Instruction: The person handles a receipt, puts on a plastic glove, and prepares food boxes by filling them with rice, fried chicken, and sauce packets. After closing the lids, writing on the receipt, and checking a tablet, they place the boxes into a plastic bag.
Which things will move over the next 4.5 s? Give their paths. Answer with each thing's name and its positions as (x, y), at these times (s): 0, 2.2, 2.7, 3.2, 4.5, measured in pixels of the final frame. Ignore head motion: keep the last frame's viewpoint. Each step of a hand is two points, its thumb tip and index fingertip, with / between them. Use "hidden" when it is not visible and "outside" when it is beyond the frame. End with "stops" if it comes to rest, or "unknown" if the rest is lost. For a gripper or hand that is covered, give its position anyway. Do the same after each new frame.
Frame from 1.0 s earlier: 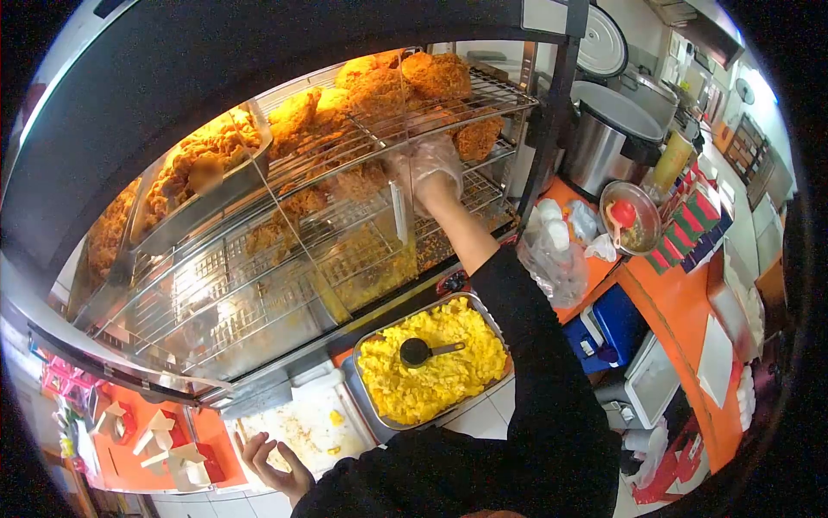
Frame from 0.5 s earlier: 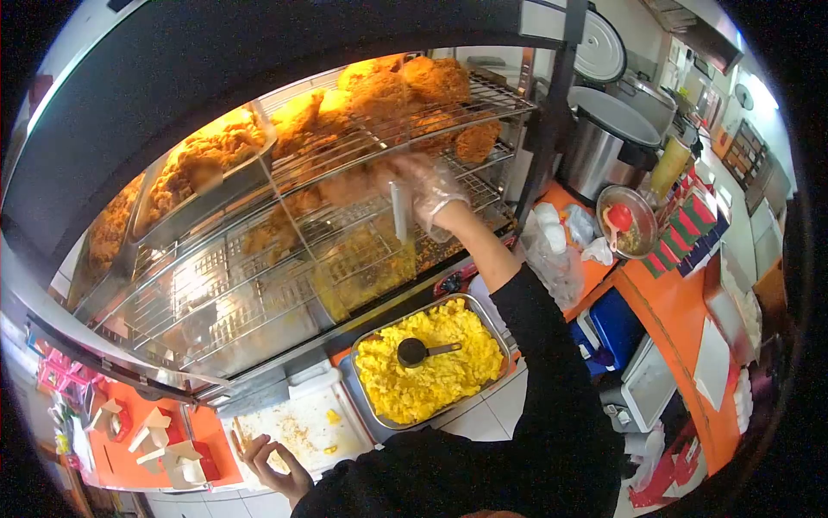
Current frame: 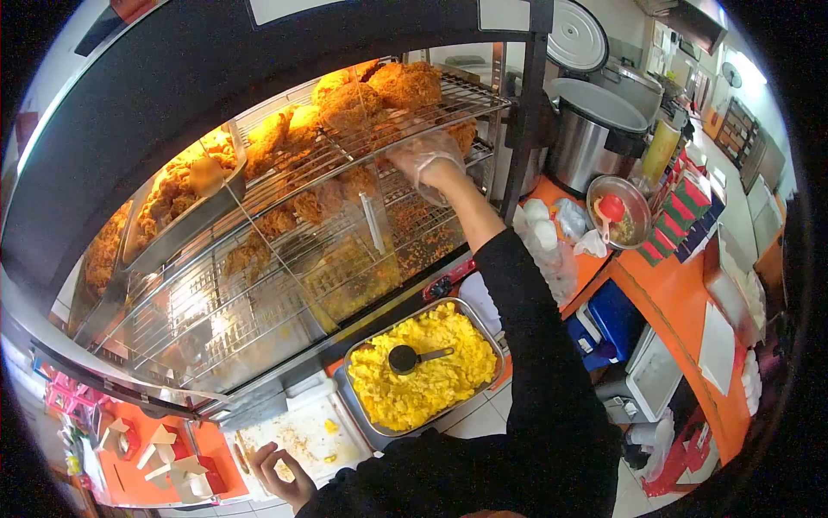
fried chicken piece: (461, 135) (467, 157) (475, 161) (463, 140) (392, 285)
left hand: (281, 456)/(282, 456) (277, 463)/(277, 463) (280, 463)/(279, 460) (281, 467)/(277, 463) (267, 472)/(264, 469)
right hand: (386, 148)/(406, 133) (493, 159)/(463, 138) (485, 144)/(484, 127) (451, 135)/(467, 132) (399, 279)/(371, 265)

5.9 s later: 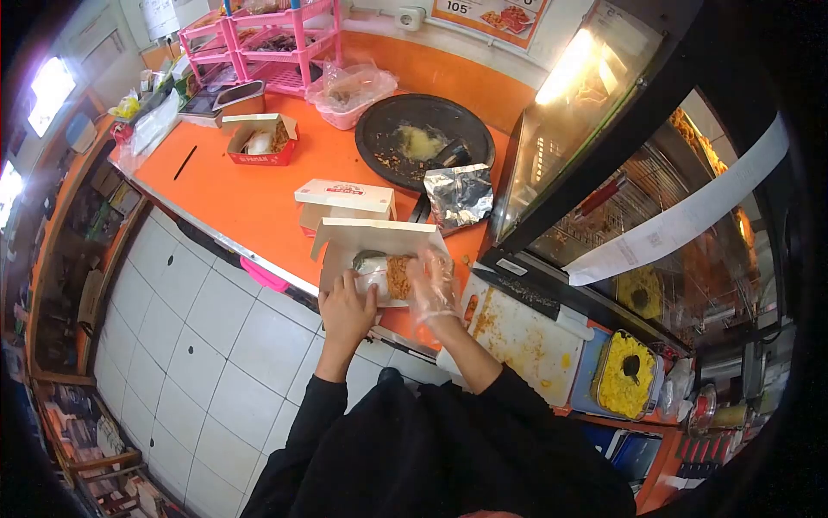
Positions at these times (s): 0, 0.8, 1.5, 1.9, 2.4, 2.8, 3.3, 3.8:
fried chicken piece: hidden hidden hidden hidden (725, 327) (679, 359) (346, 165) (346, 189)
red and white food box: (382, 269) (364, 258) stops
red and white food box: (344, 206) (344, 206) (344, 206) (344, 206) (344, 206) (344, 206) (344, 201) (355, 190)
left hand: (375, 289)/(356, 277) (373, 295)/(361, 269) (412, 308)/(403, 305) (466, 313)/(467, 312) (454, 300)/(441, 294) (358, 265)/(348, 256) (333, 166)/(330, 154) (333, 157)/(336, 152)
right hand: (403, 268)/(419, 247) (400, 284)/(407, 279) (732, 321)/(736, 319) (728, 310)/(734, 300) (733, 339)/(732, 330) (674, 358)/(668, 336) (366, 187)/(355, 163) (366, 192)/(350, 185)

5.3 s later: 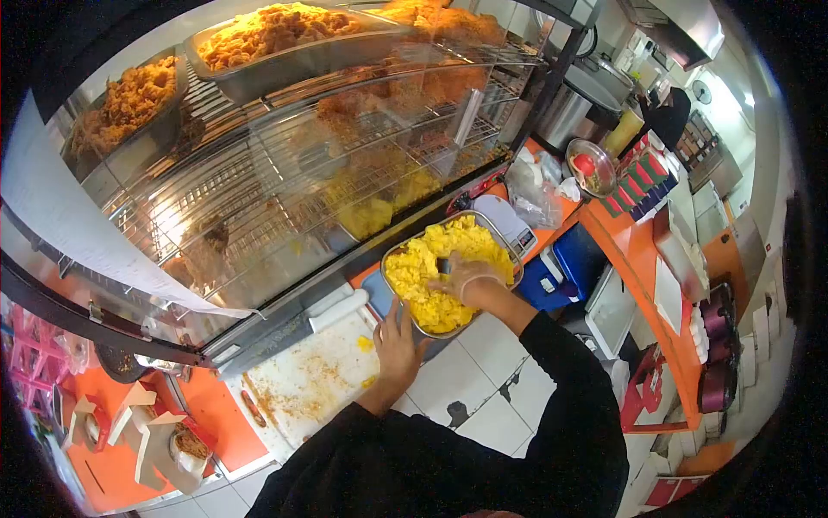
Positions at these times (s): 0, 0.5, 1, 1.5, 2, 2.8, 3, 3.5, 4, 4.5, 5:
red and white food box: (177, 451) (177, 451) (173, 457) (178, 446) (173, 453) (173, 453) (173, 453) (174, 455) (177, 459) (172, 453) (150, 465)
black measuring scoop: (445, 265) (455, 262) (226, 427) (158, 437) (434, 252) (461, 268) (464, 265) (309, 340) (124, 416) (138, 404) (450, 256)
left hand: (426, 342)/(406, 305) (423, 344)/(404, 307) (189, 468)/(178, 467) (177, 492)/(171, 491) (363, 396)/(362, 375) (421, 371)/(420, 334) (375, 383)/(379, 358) (159, 466)/(144, 462) (169, 482)/(145, 478) (145, 468)/(135, 466) (153, 493)/(148, 496)
right hand: (438, 279)/(460, 256) (457, 269)/(454, 266) (209, 428)/(235, 443) (177, 463)/(158, 440) (418, 271)/(438, 252) (462, 271)/(453, 259) (447, 265)/(453, 265) (288, 348)/(301, 367) (122, 432)/(111, 410) (132, 430)/(130, 411) (452, 242)/(461, 220)

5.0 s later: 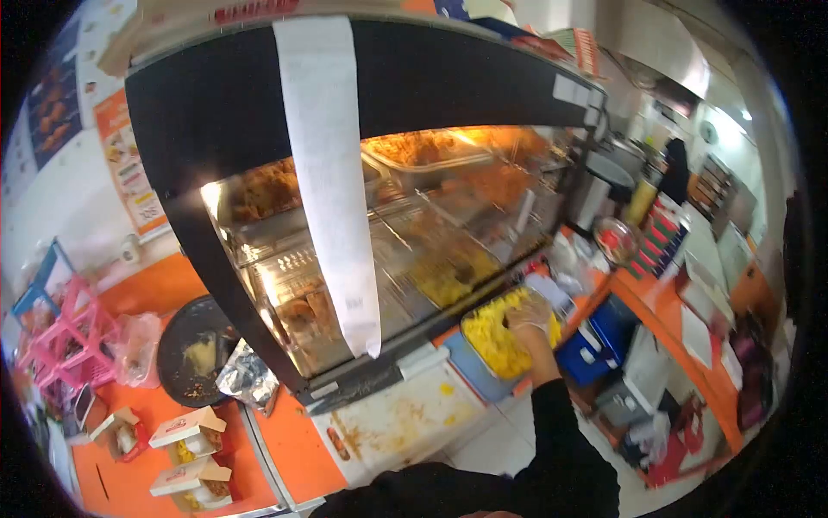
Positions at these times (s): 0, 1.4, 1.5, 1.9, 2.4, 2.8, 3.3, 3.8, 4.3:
long white paper receipt: (331, 188) (284, 204) (284, 206) (320, 290) outside outside outside (105, 485) (113, 476)
left hand: (189, 512)/(180, 515) (359, 323)/(354, 323) (355, 334)/(354, 339) (358, 477)/(356, 483) outside unknown
right hand: (514, 305)/(520, 288) (567, 183)/(570, 184) (557, 190)/(560, 189) (373, 470)/(361, 474) outside outside outside (123, 493)/(125, 491) (117, 480)/(123, 480)

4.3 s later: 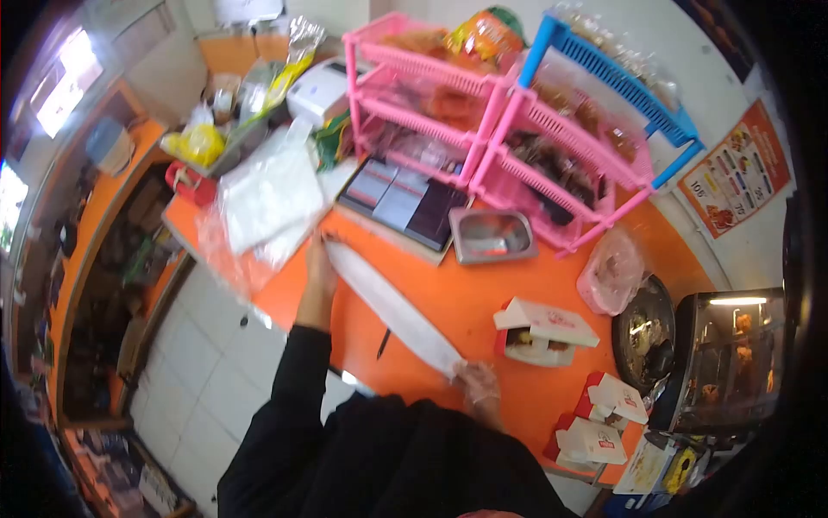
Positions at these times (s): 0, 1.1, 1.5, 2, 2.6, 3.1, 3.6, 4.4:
long white paper receipt: (392, 308) (421, 332) stops
bunch of red sauce packets: hidden (439, 86) (445, 94) (428, 72) (410, 73) (399, 70) (514, 303) (572, 415)
orange sauce packet: hidden (472, 74) (472, 74) (472, 69) (473, 64) (502, 36) (637, 437) (617, 432)
left hand: (319, 228)/(330, 231) (415, 86)/(412, 81) (469, 126)/(468, 115) (437, 100)/(438, 96) (388, 94)/(396, 93) (369, 90)/(382, 87) (439, 242)/(456, 242) (501, 340)/(509, 336)
right hand: (460, 365)/(462, 365) (473, 127)/(485, 139) (469, 113)/(482, 124) (441, 32)/(435, 27) (487, 64)/(489, 55) (521, 17)/(528, 17) (662, 441)/(659, 442) (636, 432)/(636, 430)

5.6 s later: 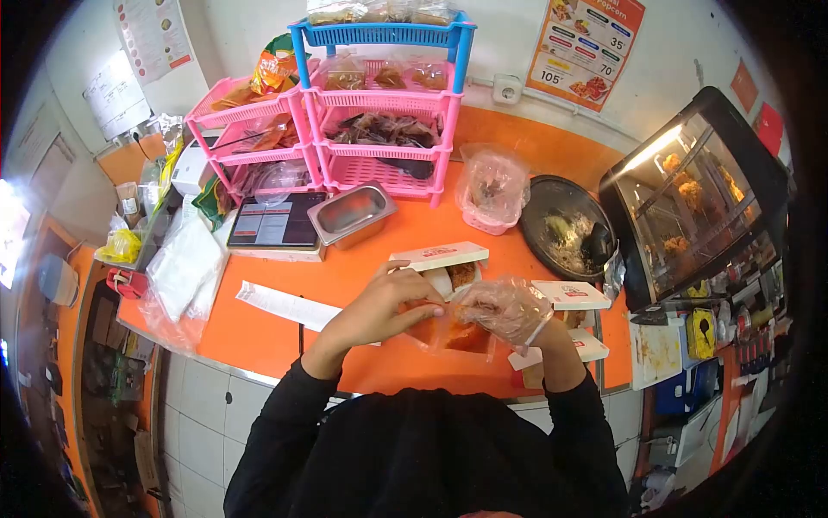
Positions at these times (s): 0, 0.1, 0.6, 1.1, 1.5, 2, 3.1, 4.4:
bunch of red sauce packets: (449, 329) (446, 328) (409, 286) (421, 344) (416, 335) (398, 322) (388, 345) (449, 405)
left hand: (437, 314)/(438, 311) (438, 309)/(437, 308) (403, 274)/(407, 274) (408, 324)/(410, 317) (409, 315)/(408, 313) (403, 290)/(402, 293) (402, 330)/(373, 327) (394, 421)/(366, 409)
right hand: (463, 319)/(462, 312) (461, 313)/(460, 300) (438, 307)/(435, 298) (431, 321)/(423, 317) (432, 328)/(424, 310) (426, 323)/(416, 307) (437, 339)/(424, 331) (484, 395)/(473, 385)

